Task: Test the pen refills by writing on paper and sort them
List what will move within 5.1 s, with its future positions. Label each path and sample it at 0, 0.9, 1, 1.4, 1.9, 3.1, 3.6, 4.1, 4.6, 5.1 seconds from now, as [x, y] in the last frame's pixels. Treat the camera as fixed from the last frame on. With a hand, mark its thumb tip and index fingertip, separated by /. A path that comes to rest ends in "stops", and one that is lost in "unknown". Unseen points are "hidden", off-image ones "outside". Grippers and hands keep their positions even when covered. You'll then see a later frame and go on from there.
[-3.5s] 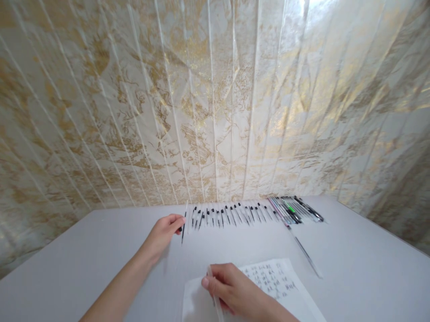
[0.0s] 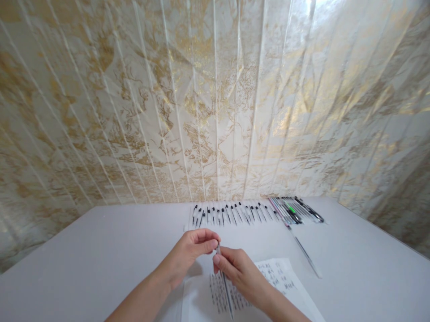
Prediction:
clear pen barrel: [224, 282] [225, 280] [225, 278] [225, 278] [226, 279] [224, 286] [261, 230] [251, 282] [241, 286] [240, 288]
black ink refill: [225, 284] [225, 282] [225, 281] [225, 281] [226, 281] [224, 288] [258, 230] [248, 282] [239, 287] [238, 288]
black pen end plug: [218, 243] [220, 242] [220, 239] [219, 240] [220, 240] [221, 246] [246, 263] [274, 283] [260, 284] [259, 285]
left hand: [220, 241]/[221, 244] [222, 237]/[225, 246] [221, 236]/[228, 243] [222, 238]/[230, 243] [221, 235]/[228, 241] [222, 237]/[226, 249] [214, 262]/[218, 260] [207, 270]/[212, 270] [202, 262]/[208, 265] [201, 263]/[208, 265]
right hand: [214, 255]/[217, 275] [216, 251]/[218, 271] [217, 249]/[217, 269] [215, 251]/[217, 271] [216, 249]/[217, 270] [217, 249]/[215, 275] [252, 224]/[235, 238] [229, 285]/[232, 290] [223, 289]/[227, 296] [223, 291]/[228, 298]

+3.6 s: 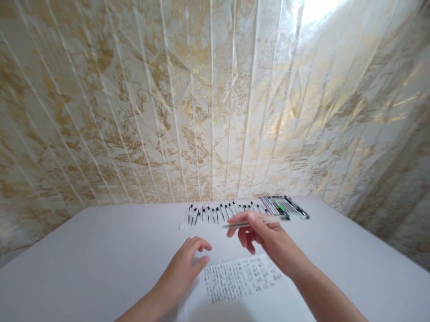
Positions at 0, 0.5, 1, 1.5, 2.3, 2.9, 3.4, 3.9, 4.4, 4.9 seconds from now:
clear pen barrel: [252, 224] [242, 272] [232, 277] [231, 278] [236, 272] [253, 270] [242, 266] [234, 274] [256, 239] [301, 241]
black ink refill: [249, 224] [240, 272] [232, 278] [231, 279] [234, 272] [248, 270] [239, 268] [231, 276] [255, 235] [299, 239]
black pen end plug: [238, 255] [263, 271] [251, 274] [250, 275] [257, 276] [276, 284] [264, 269] [247, 272] hidden hidden
clear pen cap: [181, 226] [181, 226] [181, 226] [181, 226] [180, 226] [208, 262] [211, 266] [213, 281] [254, 223] [296, 233]
left hand: [209, 256]/[213, 254] [202, 265]/[207, 265] [197, 258]/[203, 260] [197, 259]/[203, 260] [181, 229]/[181, 222] [207, 262]/[210, 259] [213, 266]/[213, 278] [214, 284]/[214, 295] [217, 291]/[219, 268] [217, 299]/[219, 272]
right hand: [243, 218]/[229, 231] [223, 276]/[226, 280] [217, 281]/[221, 287] [217, 283]/[222, 288] [217, 270]/[217, 275] [233, 263]/[233, 266] [226, 265]/[225, 270] [216, 281]/[212, 284] [252, 238]/[258, 250] [302, 241]/[308, 250]

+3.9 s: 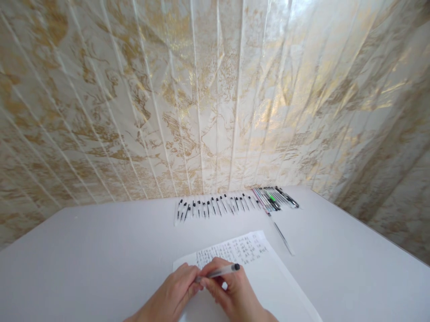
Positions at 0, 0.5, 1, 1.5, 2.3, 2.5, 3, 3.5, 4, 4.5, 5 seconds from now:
clear pen barrel: [220, 272] [244, 233] [290, 231] [284, 237] stops
black ink refill: [219, 273] [244, 229] [289, 229] [282, 235] hidden hidden hidden hidden hidden hidden hidden
clear pen cap: [200, 279] [243, 216] [285, 223] [275, 225] hidden hidden hidden hidden hidden hidden hidden
clear pen barrel: [175, 211] [175, 211] [175, 211] [175, 211] [167, 210] [178, 222] [213, 246] [211, 244] [206, 255] stops
black ink refill: [178, 211] [178, 211] [178, 211] [178, 211] [178, 211] [178, 211] [178, 211] [174, 208] [188, 203] [198, 205] [201, 211]
left hand: [202, 282]/[203, 292] [205, 289]/[208, 264] [205, 296]/[208, 268] [203, 300]/[204, 273] [169, 219]/[167, 226] [185, 224]/[183, 233] [176, 219]/[175, 221] [175, 211]/[172, 209] [191, 203]/[186, 211] [202, 209]/[199, 215] [204, 216]/[201, 220]
right hand: [203, 279]/[199, 283] [240, 232]/[247, 244] [291, 230]/[297, 238] [287, 242]/[286, 238] [266, 228]/[267, 231] [233, 233]/[232, 239] [213, 232]/[215, 245] [208, 238]/[209, 250] [199, 252]/[212, 265] [200, 251]/[213, 263] [202, 249]/[213, 262]

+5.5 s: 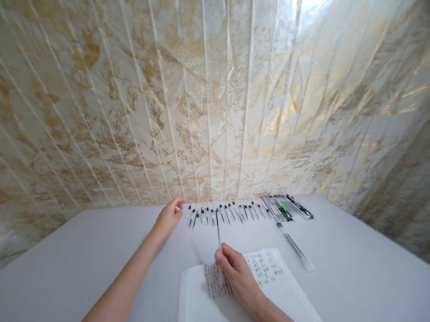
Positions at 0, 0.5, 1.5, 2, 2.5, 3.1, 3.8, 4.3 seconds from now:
clear pen barrel: [220, 258] [220, 251] [217, 253] [218, 253] [211, 258] stops
black ink refill: [218, 233] [220, 258] [217, 258] [218, 257] [213, 261] stops
black pen end plug: [189, 207] [190, 206] [188, 202] [184, 204] [198, 236] hidden hidden hidden
left hand: [181, 210]/[186, 204] [196, 204]/[195, 202] [189, 203]/[190, 204] [188, 208]/[190, 208] [199, 233]/[202, 233] [201, 233]/[200, 239] [203, 230]/[202, 235] [203, 229]/[201, 233]
right hand: [216, 251]/[225, 266] [215, 252]/[226, 266] [213, 254]/[224, 267] [214, 252]/[222, 267] [209, 259]/[215, 275] [209, 261]/[212, 274] [210, 256]/[210, 269] [207, 258]/[213, 266]

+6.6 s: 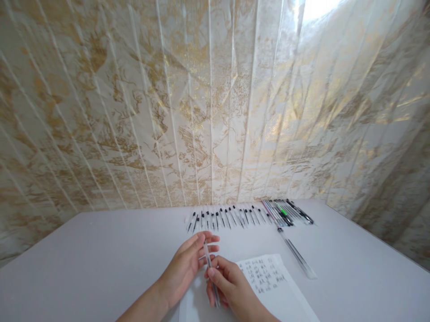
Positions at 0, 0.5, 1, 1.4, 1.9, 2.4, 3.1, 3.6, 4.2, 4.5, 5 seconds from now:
clear pen barrel: [211, 272] [212, 273] [212, 279] [232, 253] [242, 298] [238, 280] [234, 280] stops
black ink refill: [212, 276] [213, 277] [212, 282] [229, 256] [239, 298] [236, 281] [232, 281] stops
black pen end plug: [204, 239] [206, 240] [204, 242] [248, 231] [265, 292] [258, 273] [252, 272] stops
left hand: [205, 236]/[212, 237] [205, 236]/[211, 240] [206, 239]/[208, 244] [206, 259]/[206, 255] [203, 283]/[203, 282] [209, 266]/[209, 268] [210, 262]/[207, 264] stops
right hand: [208, 266]/[211, 278] [209, 265]/[210, 278] [212, 267]/[206, 286] [224, 256]/[229, 256] [217, 302]/[216, 304] [217, 289]/[220, 294] stops

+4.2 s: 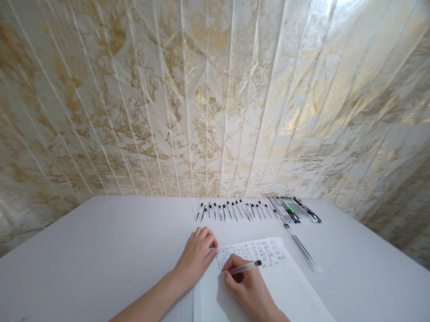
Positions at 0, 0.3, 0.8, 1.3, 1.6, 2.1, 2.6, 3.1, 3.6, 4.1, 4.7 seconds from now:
clear pen barrel: [243, 267] [242, 267] [243, 267] [246, 266] [254, 258] [250, 256] [261, 253] [260, 251] [262, 238] [318, 244] [308, 257]
black ink refill: [240, 268] [239, 268] [240, 268] [243, 267] [251, 258] [247, 255] [256, 251] [257, 250] [258, 240] [316, 242] hidden
black pen end plug: [258, 263] [258, 262] [258, 262] [262, 260] [273, 257] [269, 259] [285, 266] [282, 257] [283, 227] hidden hidden
clear pen cap: [195, 210] [195, 210] [195, 210] [195, 210] [195, 210] [193, 210] [225, 237] [232, 242] [242, 247] [312, 236] hidden
left hand: [218, 249]/[216, 251] [217, 249]/[216, 251] [218, 249]/[216, 252] [219, 249]/[217, 252] [194, 217]/[197, 212] [192, 213]/[194, 211] [220, 229]/[223, 237] [229, 238]/[230, 245] [239, 250]/[239, 263] [237, 288]/[240, 257] [225, 249]/[224, 248]
right hand: [226, 275]/[225, 279] [227, 273]/[226, 279] [227, 275]/[227, 279] [230, 276]/[231, 280] [232, 258]/[233, 264] [235, 251]/[231, 255] [247, 248]/[245, 250] [246, 247]/[244, 248] [254, 238]/[249, 243] [316, 242]/[318, 250] [293, 230]/[297, 234]

